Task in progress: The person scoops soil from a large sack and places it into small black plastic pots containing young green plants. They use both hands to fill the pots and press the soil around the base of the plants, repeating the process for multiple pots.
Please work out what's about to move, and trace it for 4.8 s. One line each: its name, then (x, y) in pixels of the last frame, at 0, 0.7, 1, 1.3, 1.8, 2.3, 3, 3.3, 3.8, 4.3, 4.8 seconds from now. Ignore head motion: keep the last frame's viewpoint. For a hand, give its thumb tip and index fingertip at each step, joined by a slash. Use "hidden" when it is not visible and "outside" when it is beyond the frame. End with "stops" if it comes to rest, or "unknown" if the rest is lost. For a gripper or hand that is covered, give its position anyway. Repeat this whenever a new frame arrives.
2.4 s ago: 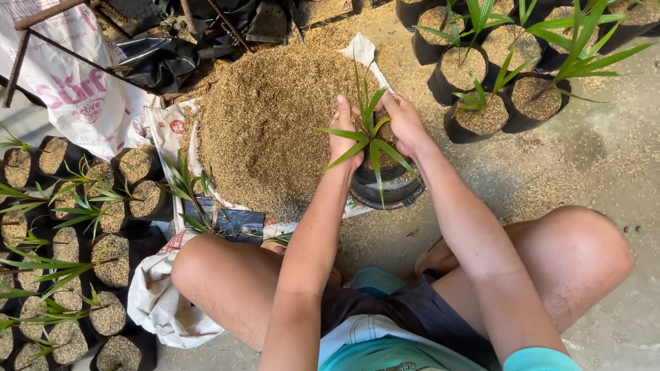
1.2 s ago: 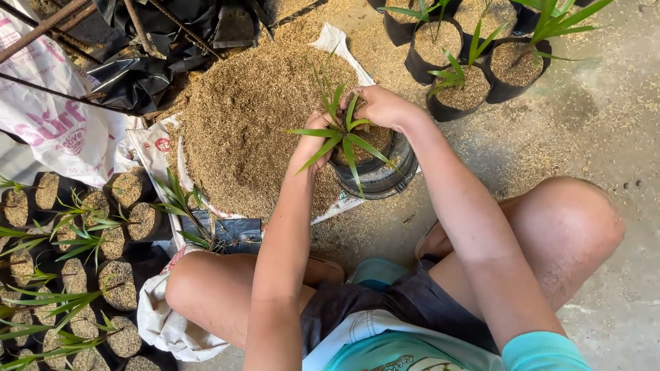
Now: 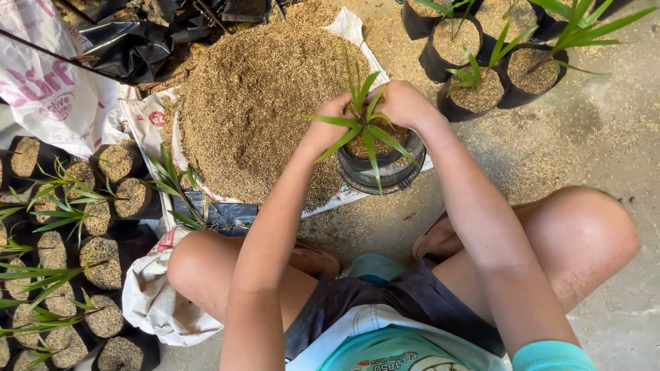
left hand: (355, 121)/(371, 99) (345, 140)/(360, 135) (352, 135)/(358, 126) (356, 135)/(368, 117) (354, 168)/(363, 143) (341, 162)/(351, 149) (358, 173)/(366, 155) (359, 167)/(362, 141) (362, 166)/(360, 133) (366, 171)/(362, 134) (351, 152)/(352, 150)
right hand: (366, 109)/(371, 107) (398, 135)/(388, 134) (371, 122)/(369, 123) (390, 136)/(385, 130) (383, 138)/(388, 137) (401, 159)/(394, 159) (409, 158)/(396, 149) (398, 152)/(390, 143) (394, 132)/(388, 126) (392, 145)/(384, 137) (394, 166)/(393, 163)

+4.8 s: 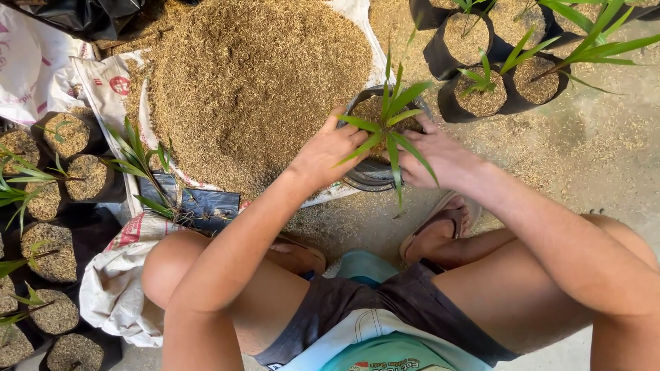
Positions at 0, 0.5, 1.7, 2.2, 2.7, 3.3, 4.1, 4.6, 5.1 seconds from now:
black plastic pot with green seedling: (383, 129) (383, 129) (383, 129) (383, 129) (383, 129) (387, 135) (400, 116) (397, 118) (394, 121)
left hand: (360, 154)/(360, 151) (354, 155)/(361, 154) (380, 167)/(373, 142) (338, 151)/(355, 148) (332, 145)/(355, 132) (347, 148)/(352, 149) (357, 135)/(367, 129) (342, 137)/(355, 133) (344, 131)/(351, 131)
right hand: (405, 174)/(403, 169) (406, 173)/(401, 166) (399, 158)/(394, 144) (418, 166)/(410, 165) (419, 158)/(410, 145) (411, 115)/(424, 110) (438, 115)/(455, 118) (437, 121)/(452, 119) (437, 113)/(448, 113)

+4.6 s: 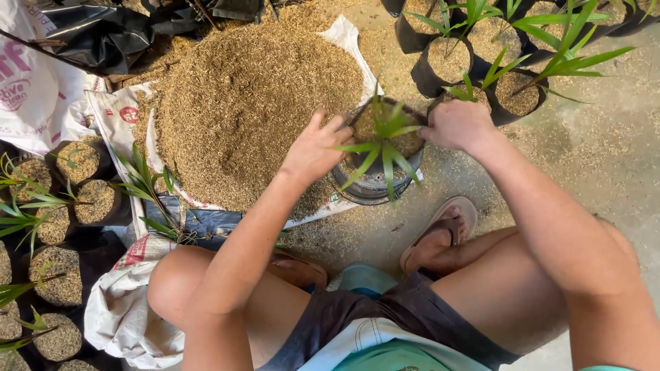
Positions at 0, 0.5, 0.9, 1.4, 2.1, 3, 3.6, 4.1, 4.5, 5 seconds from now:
left hand: (336, 151)/(347, 147) (337, 146)/(344, 146) (344, 154)/(353, 153) (349, 157)/(360, 152) (355, 176)/(358, 156) (372, 187)/(378, 156) (387, 179)/(375, 144) (379, 178)/(366, 148) (384, 180)/(370, 145) (357, 169)/(354, 160)
right hand: (424, 134)/(439, 131) (424, 126)/(435, 126) (416, 111)/(413, 112) (396, 134)/(394, 138) (386, 141)/(392, 138) (380, 134)/(404, 143) (390, 143)/(404, 146) (396, 146)/(402, 143) (402, 148)/(404, 147) (404, 131)/(405, 132)

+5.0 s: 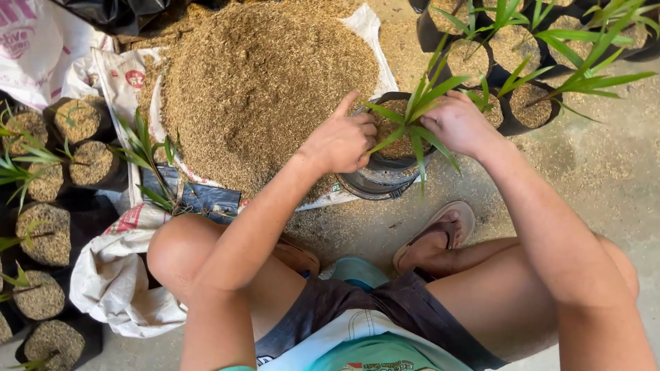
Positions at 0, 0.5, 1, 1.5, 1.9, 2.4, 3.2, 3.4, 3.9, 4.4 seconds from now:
left hand: (369, 159)/(366, 150) (345, 116)/(353, 111) (242, 107)/(237, 105) (251, 132)/(251, 145) (265, 114)/(273, 127) (264, 81)/(260, 84) (209, 83)/(223, 82) (210, 79)/(224, 78) (246, 93)/(260, 97) (339, 77)/(350, 87)
right hand: (420, 127)/(420, 128) (442, 121)/(436, 120) (344, 227)/(342, 227) (290, 69)/(304, 67) (268, 101)/(281, 98) (282, 74)/(272, 79) outside outside (463, 63)/(456, 66) (403, 67)/(411, 72)

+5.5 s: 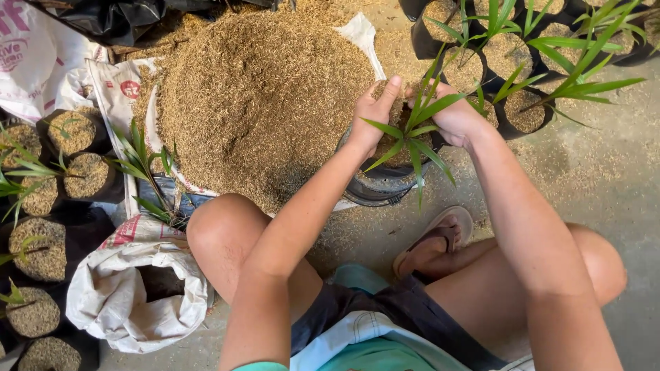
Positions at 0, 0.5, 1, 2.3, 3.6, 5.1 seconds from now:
left hand: (394, 79)/(397, 91) (400, 90)/(401, 97) (393, 90)/(389, 90) (386, 124)/(401, 112) (394, 139)/(395, 121) (392, 163)/(389, 152)
right hand: (409, 94)/(407, 93) (411, 132)/(392, 120) (419, 128)/(398, 114) (417, 122)/(404, 109) (410, 129)/(390, 113) (420, 166)/(419, 162)

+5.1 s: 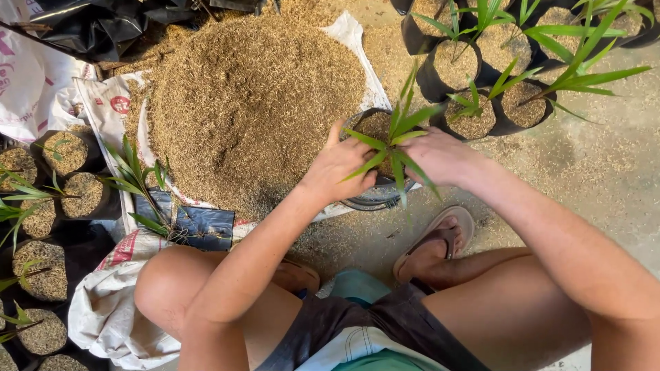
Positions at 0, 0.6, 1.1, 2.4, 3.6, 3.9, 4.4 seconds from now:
left hand: (374, 177)/(372, 164) (369, 156)/(378, 137) (369, 190)/(373, 171) (385, 186)/(377, 184) (379, 188)/(366, 148) (360, 188)/(352, 164) (348, 178)/(358, 153)
right hand: (405, 177)/(405, 172) (405, 147)/(382, 132) (394, 190)/(403, 174) (404, 132)/(407, 142) (393, 133)/(384, 122) (398, 141)/(394, 128) (419, 145)/(413, 139)

